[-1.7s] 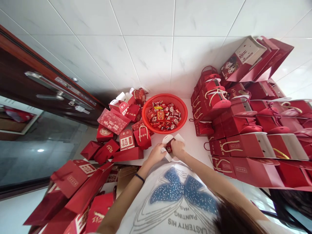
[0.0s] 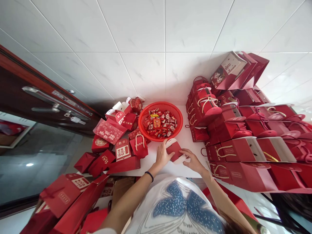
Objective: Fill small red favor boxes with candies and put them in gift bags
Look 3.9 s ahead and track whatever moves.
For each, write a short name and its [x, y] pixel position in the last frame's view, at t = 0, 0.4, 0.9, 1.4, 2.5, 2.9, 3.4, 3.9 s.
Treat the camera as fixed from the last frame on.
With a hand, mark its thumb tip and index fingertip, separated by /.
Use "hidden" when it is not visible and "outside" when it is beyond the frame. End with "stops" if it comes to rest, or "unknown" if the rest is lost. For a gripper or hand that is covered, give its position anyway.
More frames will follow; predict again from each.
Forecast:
small red favor box with printed lid: [174, 150] [175, 153] [174, 151] [200, 134] [202, 131] stops
red favor box with cream rope handles: [139, 144] [139, 144] [139, 144] [139, 144] [138, 144] [137, 144] [159, 157] [166, 154]
left hand: [172, 152]/[168, 140] [171, 154]/[172, 152] [172, 154]/[172, 149] [172, 147]/[173, 144] [141, 155]/[138, 139] [139, 150]/[141, 144] [149, 148]/[152, 145] [161, 153]/[159, 147]
right hand: [183, 161]/[178, 152] [178, 154]/[179, 151] [173, 159]/[175, 146] [198, 139]/[205, 128] [196, 133]/[205, 124] [177, 145]/[175, 137] [161, 156]/[157, 150] [171, 153]/[167, 147]

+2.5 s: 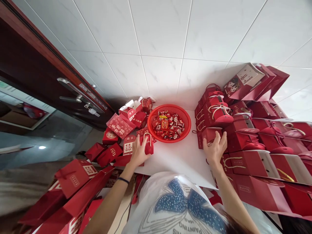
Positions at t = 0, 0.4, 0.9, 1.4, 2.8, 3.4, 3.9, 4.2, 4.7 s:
red favor box with cream rope handles: [146, 141] [145, 141] [166, 157] [171, 156] [167, 156] stops
handful of red wrapped candies: hidden hidden hidden hidden [173, 121] [180, 135] [183, 158] [194, 166] [202, 171]
left hand: [147, 152]/[146, 137] [146, 147]/[148, 142] [157, 146]/[160, 144] [166, 153]/[165, 147] [155, 157]/[158, 150] [163, 136]/[168, 136] [170, 138]/[170, 134] [168, 132]/[170, 133] [169, 133]/[171, 130]
right hand: [205, 138]/[215, 130] [184, 147]/[183, 139] [168, 156]/[164, 149] [176, 155]/[173, 149] [168, 119]/[170, 117] [178, 132]/[178, 132] [180, 154]/[178, 153] [190, 163]/[188, 162] [197, 168]/[195, 166]

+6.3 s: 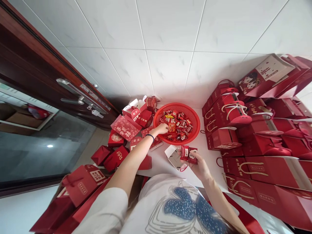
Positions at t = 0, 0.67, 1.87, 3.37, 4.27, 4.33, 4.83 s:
red favor box with cream rope handles: [175, 157] [175, 157] [175, 157] hidden [185, 158] [185, 157] [187, 158]
handful of red wrapped candies: [189, 155] [194, 156] [188, 161] [200, 165] [195, 159] [191, 158] [188, 158]
right hand: [189, 151]/[184, 149] [193, 152]/[189, 151] [186, 159]/[185, 160] [197, 165]/[199, 168] [194, 155]/[193, 158] [189, 155]/[188, 157] [194, 156]/[192, 155]

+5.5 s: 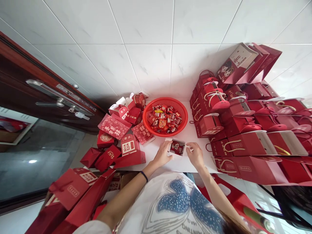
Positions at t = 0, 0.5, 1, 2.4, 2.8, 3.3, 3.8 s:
red favor box with cream rope handles: [177, 148] [178, 152] [179, 151] [180, 149] [183, 147] stops
left hand: [170, 155]/[174, 142] [170, 154]/[175, 144] [175, 157]/[179, 148] [179, 147]/[181, 144] [186, 148]/[189, 144] [183, 153]/[185, 146] [182, 151]/[183, 145]
right hand: [187, 148]/[184, 145] [182, 151]/[181, 144] [182, 151]/[185, 141] [183, 145]/[184, 146] [183, 148]/[181, 147] [184, 150]/[187, 151] unknown

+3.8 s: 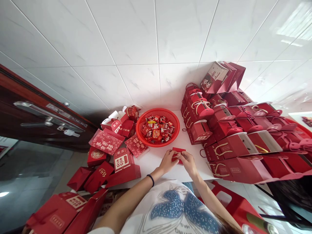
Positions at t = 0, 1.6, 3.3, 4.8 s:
red favor box with cream rope handles: [178, 155] [187, 150] [232, 104] [227, 104]
left hand: [177, 160]/[178, 154] [185, 159]/[182, 138] [174, 157]/[176, 148] [218, 122]/[222, 119]

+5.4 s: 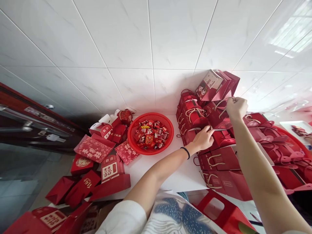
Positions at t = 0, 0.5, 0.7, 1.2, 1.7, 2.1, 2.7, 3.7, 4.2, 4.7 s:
red favor box with cream rope handles: [218, 114] [218, 114] [217, 114] [219, 115] [224, 117] [226, 116] [222, 116] [218, 117] stops
red favor box with white inner flaps: [118, 133] [118, 133] [118, 133] [118, 133] [118, 133] [118, 133] [118, 133] [118, 133] [119, 125] [121, 128]
left hand: [211, 136]/[214, 131] [210, 137]/[216, 131] [210, 137]/[214, 130] [210, 137]/[214, 129] [213, 128]/[219, 120] [216, 121]/[217, 114] [197, 146]/[202, 144] [111, 141]/[114, 137] [129, 128]/[127, 128] [121, 122]/[119, 123]
right hand: [230, 100]/[228, 104] [232, 99]/[228, 102] [231, 99]/[229, 103] [222, 104]/[225, 105] [229, 108]/[232, 108] [236, 111]/[235, 110] [229, 106]/[233, 107] [172, 142]/[173, 137] [171, 170]/[172, 171] [165, 165]/[164, 166]

